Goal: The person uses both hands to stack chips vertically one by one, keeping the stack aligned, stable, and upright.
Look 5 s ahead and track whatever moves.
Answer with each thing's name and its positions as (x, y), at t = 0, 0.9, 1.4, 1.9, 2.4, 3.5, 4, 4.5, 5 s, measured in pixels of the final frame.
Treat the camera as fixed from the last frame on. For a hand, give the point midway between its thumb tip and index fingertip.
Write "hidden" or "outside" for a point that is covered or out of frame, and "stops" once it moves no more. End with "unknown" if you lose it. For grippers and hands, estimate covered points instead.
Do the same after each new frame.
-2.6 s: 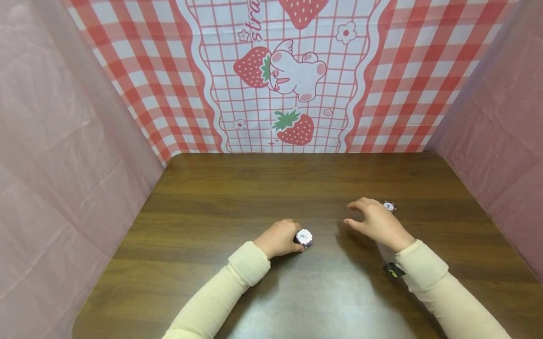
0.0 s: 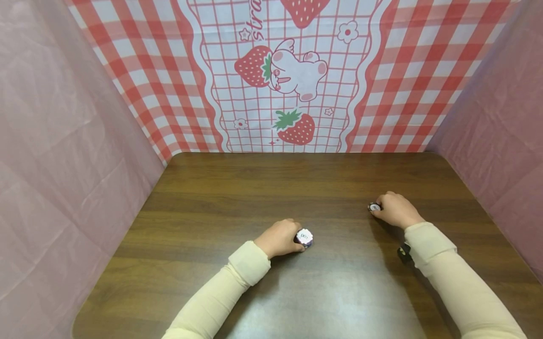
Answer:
dark red poker chip with white center: (374, 207) (362, 208) (345, 209) (326, 216) (312, 225) (305, 234) stops
right hand: (378, 210) (366, 209) (350, 210) (331, 216) (317, 226) (310, 234) (309, 235) (309, 236) (313, 232)

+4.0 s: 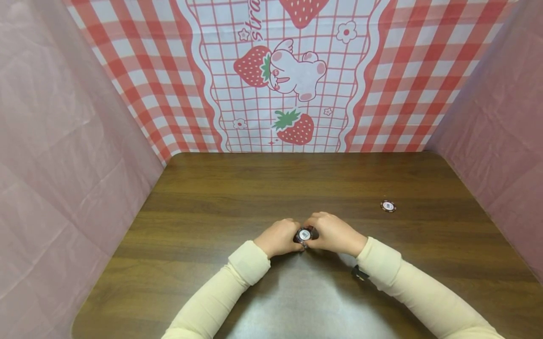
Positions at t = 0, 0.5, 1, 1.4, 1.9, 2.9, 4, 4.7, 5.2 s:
dark red poker chip with white center: (388, 205) (388, 205) (388, 205) (388, 205) (388, 206) (388, 206) (387, 205) (381, 206) (360, 204)
right hand: (309, 235) (308, 236) (312, 231) (332, 218) (365, 206) (391, 211) (392, 210) (385, 210) (363, 205)

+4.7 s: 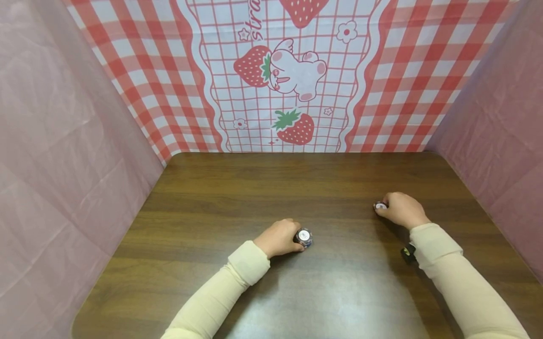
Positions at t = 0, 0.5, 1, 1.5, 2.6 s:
dark red poker chip with white center: (381, 206) (360, 204) (334, 212) (316, 223) (305, 234)
right hand: (385, 210) (363, 205) (338, 212) (319, 224) (308, 234)

